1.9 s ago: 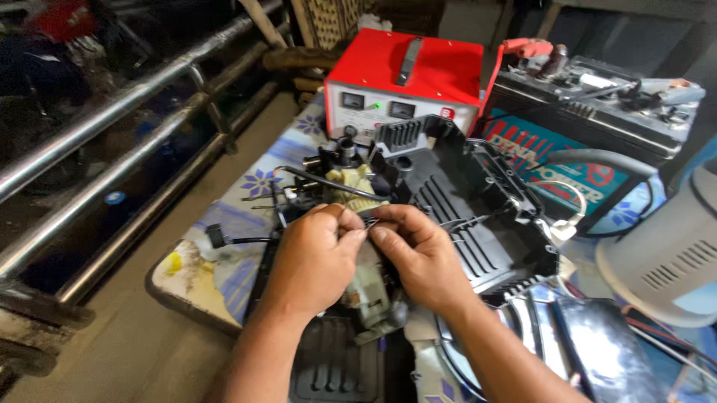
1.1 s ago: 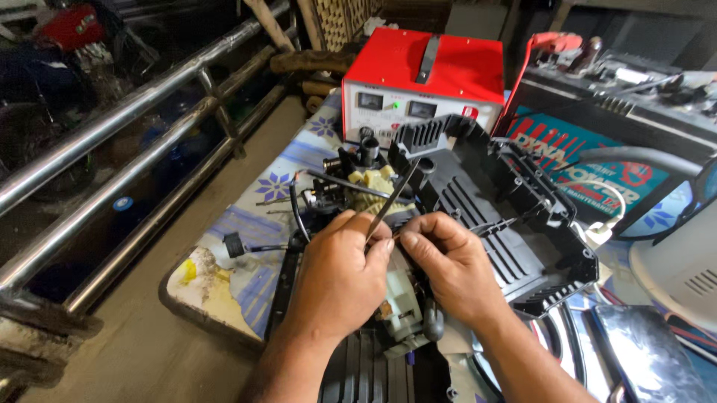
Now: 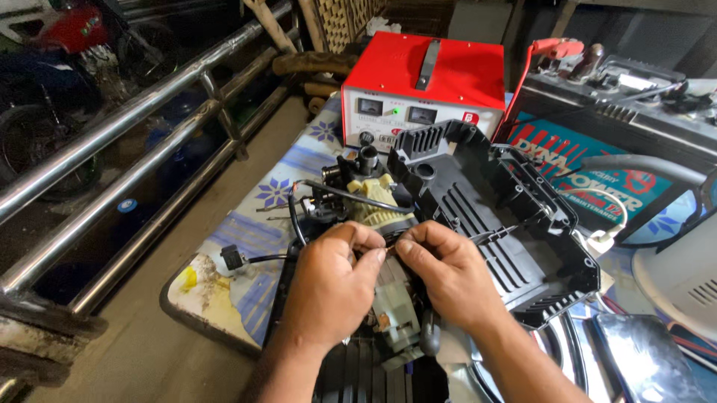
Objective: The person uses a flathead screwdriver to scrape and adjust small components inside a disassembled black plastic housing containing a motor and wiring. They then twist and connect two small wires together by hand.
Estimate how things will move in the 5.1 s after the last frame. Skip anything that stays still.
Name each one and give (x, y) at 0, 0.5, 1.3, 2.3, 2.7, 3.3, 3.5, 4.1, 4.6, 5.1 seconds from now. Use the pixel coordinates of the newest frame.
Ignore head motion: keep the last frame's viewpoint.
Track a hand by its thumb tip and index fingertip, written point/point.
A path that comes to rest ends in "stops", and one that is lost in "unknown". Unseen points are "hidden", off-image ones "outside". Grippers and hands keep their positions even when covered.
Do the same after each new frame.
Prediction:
knife-like flat metal tool: (367, 224) (356, 226) (360, 230) (368, 229) (369, 227) (368, 231) (369, 227) (362, 238) (360, 236) (353, 233)
right hand: (400, 245)/(397, 253) (401, 248)/(399, 258) (400, 254)/(398, 260) (400, 254)/(397, 256) (400, 252)/(397, 255) (392, 256)/(400, 260) (391, 256)/(394, 255) (393, 260)/(393, 255) (388, 262)/(385, 248) (388, 259)/(384, 245)

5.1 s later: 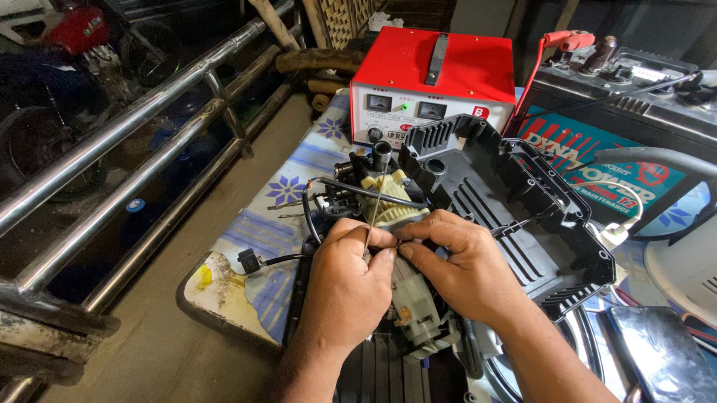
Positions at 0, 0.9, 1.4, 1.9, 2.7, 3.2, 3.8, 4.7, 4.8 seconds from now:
knife-like flat metal tool: (371, 224) (371, 240) (371, 230) (389, 220) (396, 218) (386, 222) (418, 235) (415, 194) (420, 193)
motor and pump assembly: (401, 241) (411, 253) (411, 251) (415, 249) (411, 251) (410, 257) (414, 250) (418, 247) (419, 246)
thin motor lead wire: (398, 246) (419, 264) (415, 267) (404, 314) (404, 314) (413, 291) (429, 253) (435, 217) (437, 214)
left hand: (391, 249)/(388, 246) (399, 266)/(401, 268) (401, 249)/(394, 246) (406, 249)/(397, 237) (398, 257)/(397, 236) (399, 247)/(394, 235) (430, 265)/(418, 249) (427, 210)/(421, 224) (434, 210)/(426, 225)
right hand: (406, 250)/(402, 235) (434, 254)/(428, 254) (439, 268)/(429, 260) (439, 314)/(415, 271) (430, 348)/(411, 298) (427, 283)/(426, 276) (437, 246)/(434, 248) (446, 227)/(441, 229) (449, 222)/(443, 229)

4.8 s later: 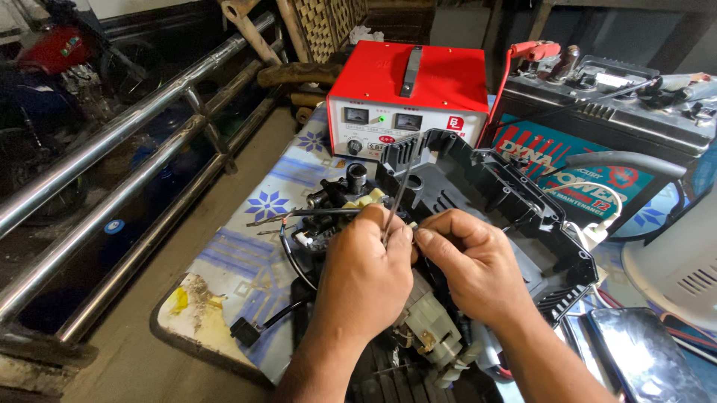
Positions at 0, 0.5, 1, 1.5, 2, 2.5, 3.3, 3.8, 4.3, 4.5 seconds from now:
knife-like flat metal tool: (393, 209) (436, 216) (406, 213) (378, 214) (384, 216) (379, 202) (359, 152) (363, 177) (373, 186) (371, 184)
motor and pump assembly: (394, 262) (394, 259) (384, 277) (392, 271) (393, 271) (392, 268) (379, 235) (381, 242) stops
thin motor lead wire: (412, 228) (411, 244) (410, 259) (407, 257) (408, 256) (406, 246) (387, 204) (396, 220) stops
left hand: (407, 226)/(401, 241) (419, 239)/(405, 228) (408, 236)/(398, 238) (400, 236)/(392, 238) (401, 239)/(399, 237) (401, 225)/(399, 225) (382, 190)/(382, 190) (384, 203)/(388, 199) (391, 207)/(391, 205) (392, 209)/(391, 206)
right hand: (424, 236)/(419, 244) (426, 247)/(420, 238) (419, 261)/(415, 263) (423, 253)/(416, 258) (420, 249)/(422, 269) (410, 255)/(406, 257) (395, 210)/(396, 203) (408, 225)/(400, 226) (422, 227)/(410, 237) (410, 231)/(405, 231)

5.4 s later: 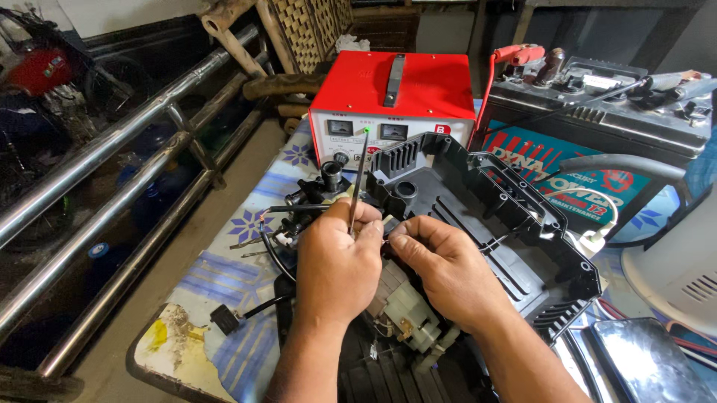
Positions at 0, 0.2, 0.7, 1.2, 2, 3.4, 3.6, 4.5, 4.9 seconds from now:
knife-like flat metal tool: (356, 194) (362, 200) (338, 211) (386, 255) (369, 231) (349, 227) stops
thin motor lead wire: (384, 241) (385, 241) (383, 248) (383, 248) (383, 247) (390, 251) (387, 257) stops
left hand: (377, 220)/(374, 216) (373, 223)/(372, 218) (359, 222)/(356, 218) (380, 264)/(377, 256) (378, 252)/(373, 251) (375, 259)/(376, 269) stops
right hand: (394, 238)/(388, 250) (394, 240)/(389, 254) (394, 239)/(392, 255) (399, 235)/(393, 249) (399, 241)/(385, 222) (399, 255)/(387, 236) (399, 254)/(390, 245) (395, 243)/(396, 255) (396, 250)/(394, 259)

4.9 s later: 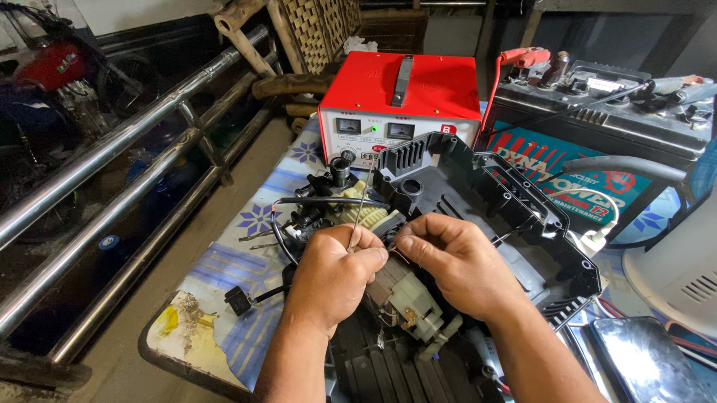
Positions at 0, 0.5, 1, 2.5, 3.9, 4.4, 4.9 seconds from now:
knife-like flat metal tool: (358, 218) (359, 218) (359, 218) (359, 219) (325, 215) (326, 228) (350, 246)
thin motor lead wire: (393, 249) (394, 253) (394, 250) (395, 250) (375, 237) (384, 222) (374, 235)
left hand: (382, 252)/(382, 262) (379, 254)/(380, 264) (381, 253)/(382, 263) (382, 252)/(379, 264) (372, 237)/(374, 244) (370, 238)/(378, 233) (357, 263)/(368, 233)
right hand: (402, 241)/(400, 250) (400, 239)/(414, 263) (402, 243)/(397, 244) (401, 239)/(406, 253) (373, 263)/(378, 255) (375, 260)/(377, 235) (373, 259)/(370, 236)

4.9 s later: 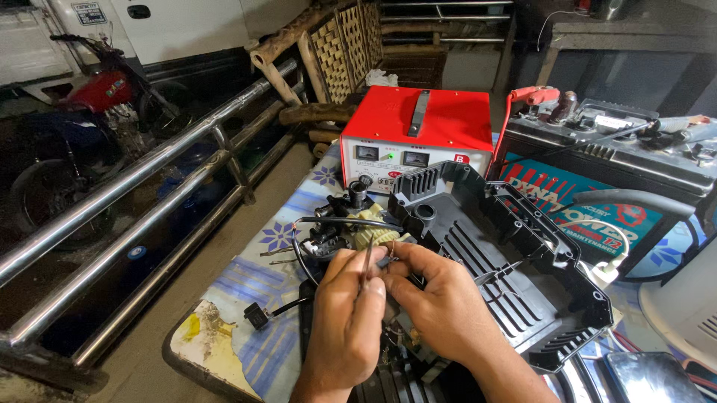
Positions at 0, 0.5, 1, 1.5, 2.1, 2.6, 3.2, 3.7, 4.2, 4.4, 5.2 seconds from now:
knife-like flat metal tool: (366, 264) (387, 250) (387, 270) (401, 267) (403, 267) (405, 265) (402, 263) (385, 250) (405, 266) (406, 266) (378, 256)
thin motor lead wire: (389, 255) (393, 260) (393, 255) (394, 251) hidden hidden hidden (385, 269) stops
left hand: (372, 280)/(383, 253) (379, 262)/(358, 225) (385, 280)/(373, 267) (393, 284)/(375, 277) (391, 284)/(380, 271) (391, 282)/(382, 274) (386, 279)/(378, 274) (370, 275)/(361, 270) (388, 282)/(381, 275) (390, 284)/(380, 278) (365, 262)/(359, 266)
right hand: (387, 278)/(385, 255) (389, 274)/(380, 266) (397, 279)/(388, 276) (395, 274)/(386, 270) (399, 272)/(388, 271) (398, 276)/(384, 272) (397, 275)/(384, 275) stops

